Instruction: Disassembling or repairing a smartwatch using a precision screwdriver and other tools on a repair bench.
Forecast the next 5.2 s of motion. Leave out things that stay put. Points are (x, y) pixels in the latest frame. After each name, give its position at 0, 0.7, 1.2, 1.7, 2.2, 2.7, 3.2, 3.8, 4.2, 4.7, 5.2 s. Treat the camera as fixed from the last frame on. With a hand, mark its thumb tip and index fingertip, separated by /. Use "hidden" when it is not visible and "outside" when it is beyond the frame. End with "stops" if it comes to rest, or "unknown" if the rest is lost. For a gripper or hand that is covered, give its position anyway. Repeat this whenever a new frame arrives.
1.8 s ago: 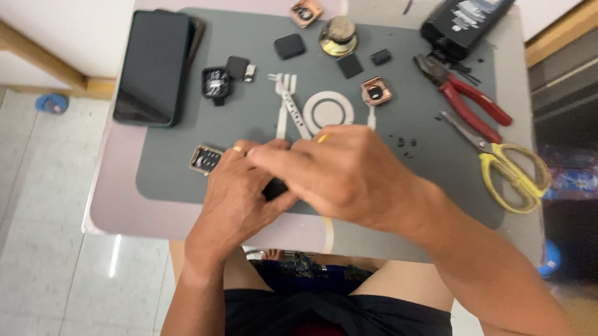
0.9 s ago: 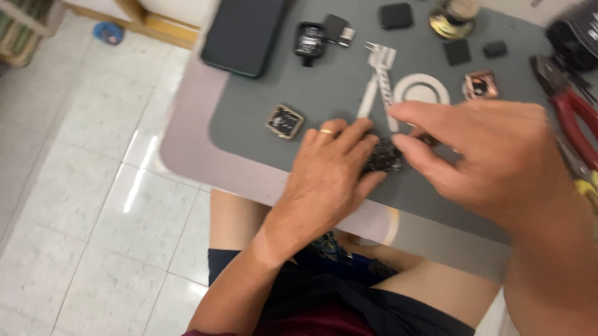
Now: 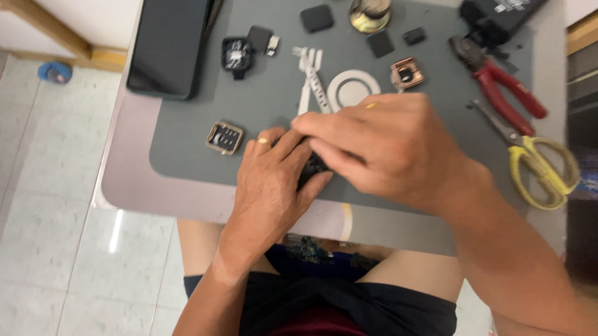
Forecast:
right hand: (314, 127)/(301, 127) (331, 137)/(283, 133) (314, 130)/(296, 122) (322, 129)/(289, 127) (329, 127)/(292, 112) (324, 118)/(298, 114) (324, 134)/(285, 121) (324, 129)/(299, 115) (330, 122)/(299, 106) (313, 124)/(307, 111) (338, 123)/(299, 107)

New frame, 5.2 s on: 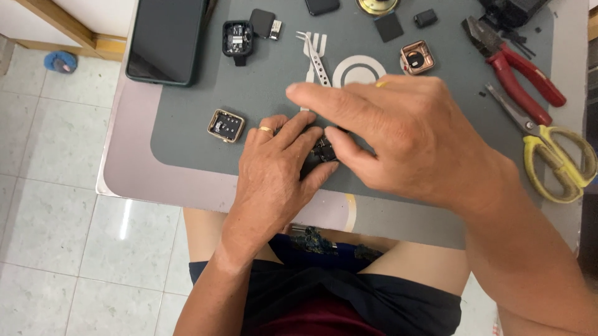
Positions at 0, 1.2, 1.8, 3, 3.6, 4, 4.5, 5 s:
black precision screwdriver: hidden outside outside outside (432, 1) outside outside outside
opened black smartwatch body: (322, 150) (334, 146) (333, 146) (334, 148) stops
left hand: (337, 159)/(320, 132) (335, 167)/(319, 135) (335, 167)/(319, 134) (338, 167)/(320, 132) (340, 163)/(314, 122) (336, 160)/(312, 121) (325, 148)/(306, 114) (358, 28)/(357, 13)
right hand: (341, 111)/(299, 93) outside outside outside outside outside outside outside

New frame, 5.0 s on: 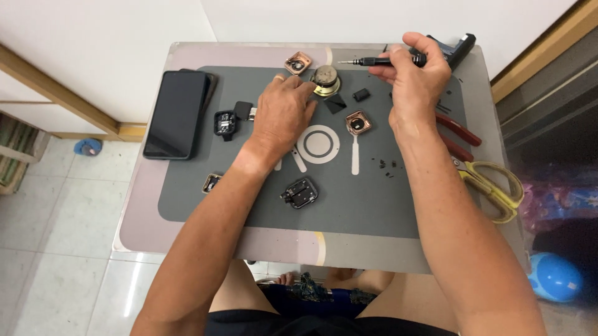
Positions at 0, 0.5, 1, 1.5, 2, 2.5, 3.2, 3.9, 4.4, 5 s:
black precision screwdriver: (381, 62) (393, 49) (396, 43) (311, 109) (300, 143) (295, 151) (288, 156) (277, 168) (287, 156) (317, 167)
left hand: (312, 104)/(309, 94) (317, 78)/(317, 83) (319, 74)/(313, 89) (258, 160)/(269, 171) (260, 179)/(264, 169) (263, 179)/(265, 178) (240, 177)/(258, 189) (231, 174)/(250, 185) (227, 174)/(253, 171) (302, 213)/(284, 176)
right hand: (395, 49)/(405, 36) (403, 41)/(420, 25) (408, 38)/(427, 20) (312, 91)/(324, 52) (303, 125)/(311, 88) (296, 135)/(301, 97) (289, 142)/(296, 104) (277, 159)/(280, 133) (290, 140)/(291, 112) (304, 161)/(290, 148)

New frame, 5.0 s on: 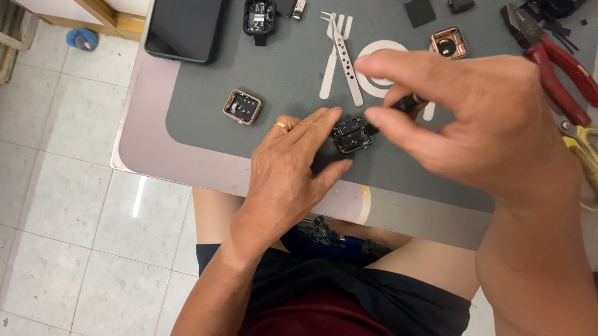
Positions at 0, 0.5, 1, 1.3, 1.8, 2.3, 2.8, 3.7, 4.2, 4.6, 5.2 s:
black precision screwdriver: (404, 106) (383, 118) (380, 117) (374, 123) (360, 126) (349, 125) (365, 115) hidden hidden hidden hidden
opened black smartwatch body: (352, 134) (351, 135) (349, 135) (348, 135) (342, 135) (339, 136) (338, 137) (320, 154) stops
left hand: (349, 162)/(337, 110) (348, 157)/(341, 108) (348, 159)/(341, 107) (348, 158)/(341, 109) (346, 155)/(346, 117) (341, 151)/(344, 115) (343, 153)/(339, 107) (333, 146)/(325, 145) (342, 148)/(324, 138) (337, 146)/(322, 149) (334, 146)/(316, 152)
right hand: (380, 93)/(372, 70) (362, 106)/(349, 93) (363, 104)/(344, 90) (350, 113)/(343, 95) (351, 117)/(334, 99) (344, 127)/(316, 104) (357, 106)/(402, 114) (351, 120)/(365, 140) (373, 128)/(356, 156) (355, 126)/(360, 141) (359, 132)/(362, 149)

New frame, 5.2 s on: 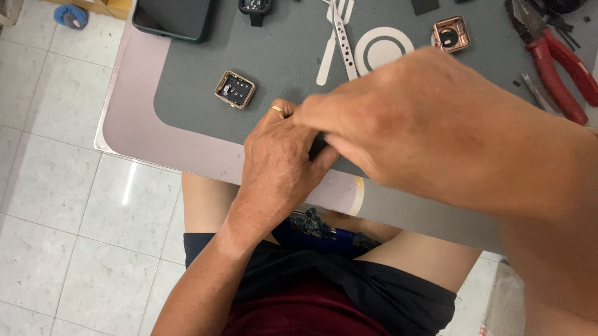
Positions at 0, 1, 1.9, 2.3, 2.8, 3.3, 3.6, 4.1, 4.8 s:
opened black smartwatch body: (319, 143) (322, 137) (322, 139) (325, 141) (329, 134) (332, 133) (331, 135) stops
left hand: (333, 135)/(314, 141) (336, 137)/(335, 117) (337, 138)/(328, 130) (343, 138)/(327, 122) (344, 142)/(344, 94) (347, 139)/(341, 126) (347, 141)/(332, 133) (344, 137)/(339, 128) (348, 140)/(339, 111)
right hand: (360, 120)/(362, 138) (358, 99)/(370, 117) (364, 103)/(375, 123) (379, 125)/(341, 144) (361, 90)/(386, 124) (373, 121)/(374, 134) (386, 122)/(380, 136) (347, 99)/(382, 121) (364, 107)/(385, 122)

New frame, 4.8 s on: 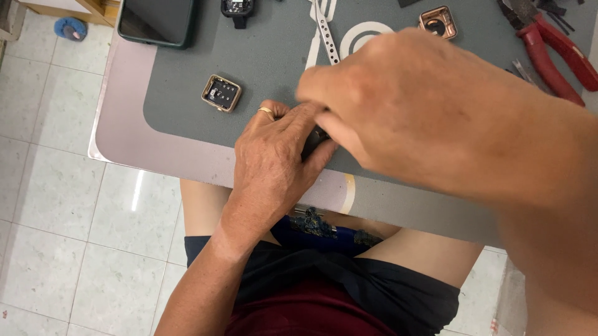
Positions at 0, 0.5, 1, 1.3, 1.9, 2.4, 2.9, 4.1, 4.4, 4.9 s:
left hand: (335, 138)/(324, 109) (329, 136)/(316, 134) (328, 134)/(311, 139) (333, 134)/(312, 140) (329, 134)/(323, 130) (336, 140)/(324, 126) (336, 139)/(333, 103) (328, 135)/(319, 129) stops
right hand: (345, 103)/(366, 117) (368, 114)/(376, 131) (370, 113)/(357, 135) (362, 103)/(342, 124) (343, 99)/(370, 117) (386, 111)/(374, 131) (338, 95)/(375, 111) (365, 124)/(294, 133) (355, 111)/(367, 120) (362, 108)/(363, 125)

